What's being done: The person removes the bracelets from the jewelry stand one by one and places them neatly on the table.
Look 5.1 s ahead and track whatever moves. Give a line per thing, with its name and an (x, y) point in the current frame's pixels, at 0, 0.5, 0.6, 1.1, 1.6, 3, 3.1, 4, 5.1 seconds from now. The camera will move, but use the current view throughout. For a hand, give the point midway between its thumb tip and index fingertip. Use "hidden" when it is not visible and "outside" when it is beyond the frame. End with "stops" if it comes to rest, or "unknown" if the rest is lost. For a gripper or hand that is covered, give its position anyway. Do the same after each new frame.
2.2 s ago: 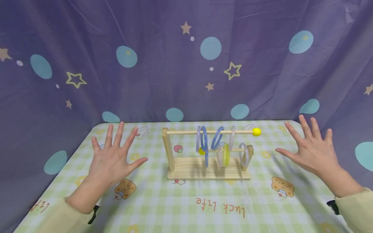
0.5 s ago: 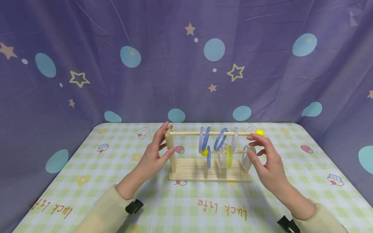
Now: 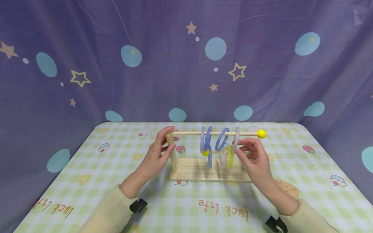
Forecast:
translucent white bracelet: (236, 139) (236, 139) (236, 139) (240, 141) (250, 141) (272, 134) (273, 133) (284, 126) (257, 142)
right hand: (234, 145) (232, 147) (233, 147) (247, 143) (254, 143) (280, 136) (283, 135) (292, 125) (260, 134)

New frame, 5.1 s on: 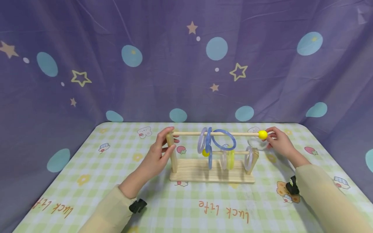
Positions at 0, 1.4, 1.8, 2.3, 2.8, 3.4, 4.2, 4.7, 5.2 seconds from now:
right hand: (262, 134) (264, 136) (269, 133) (281, 131) (281, 137) (257, 147) (232, 149) (221, 150) (224, 150)

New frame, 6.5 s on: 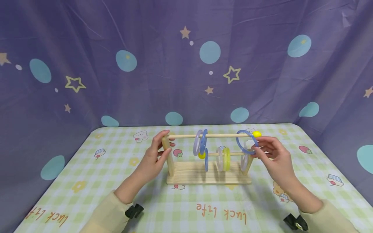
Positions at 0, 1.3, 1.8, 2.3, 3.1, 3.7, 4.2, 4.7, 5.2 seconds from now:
blue bracelet: (247, 142) (264, 133) (278, 131) (282, 134) (277, 140) (275, 142) (273, 144) (271, 145) (270, 145)
right hand: (252, 145) (273, 134) (286, 131) (288, 133) (281, 135) (277, 138) (274, 140) (273, 144) (273, 140)

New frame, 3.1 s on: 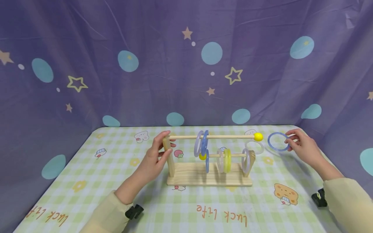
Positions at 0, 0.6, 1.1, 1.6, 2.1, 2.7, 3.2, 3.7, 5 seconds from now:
blue bracelet: (279, 142) (277, 144) (275, 145) stops
right hand: (283, 137) (279, 140) (276, 142) (274, 145) (275, 142) (275, 135) (271, 142) (239, 155) (206, 155)

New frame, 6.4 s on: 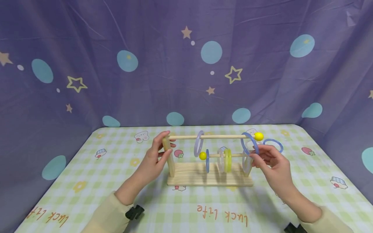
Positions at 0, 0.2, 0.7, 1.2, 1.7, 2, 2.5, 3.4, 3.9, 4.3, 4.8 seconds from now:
blue bracelet: (250, 144) (254, 144) (260, 141) (269, 135) (286, 129) (290, 129) (297, 134) (299, 146) (297, 147) (297, 148) (295, 149)
right hand: (249, 153) (256, 151) (267, 145) (276, 138) (293, 130) (297, 128) (302, 131) (300, 140) (299, 142) (298, 146) (297, 147)

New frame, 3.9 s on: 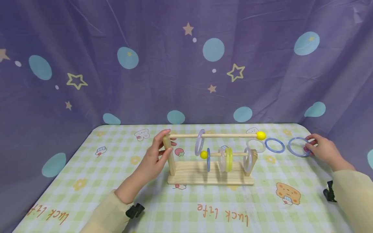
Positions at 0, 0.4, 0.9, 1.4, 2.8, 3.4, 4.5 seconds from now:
right hand: (301, 142) (300, 146) (299, 147) (299, 149) (292, 144) (280, 138) (210, 156)

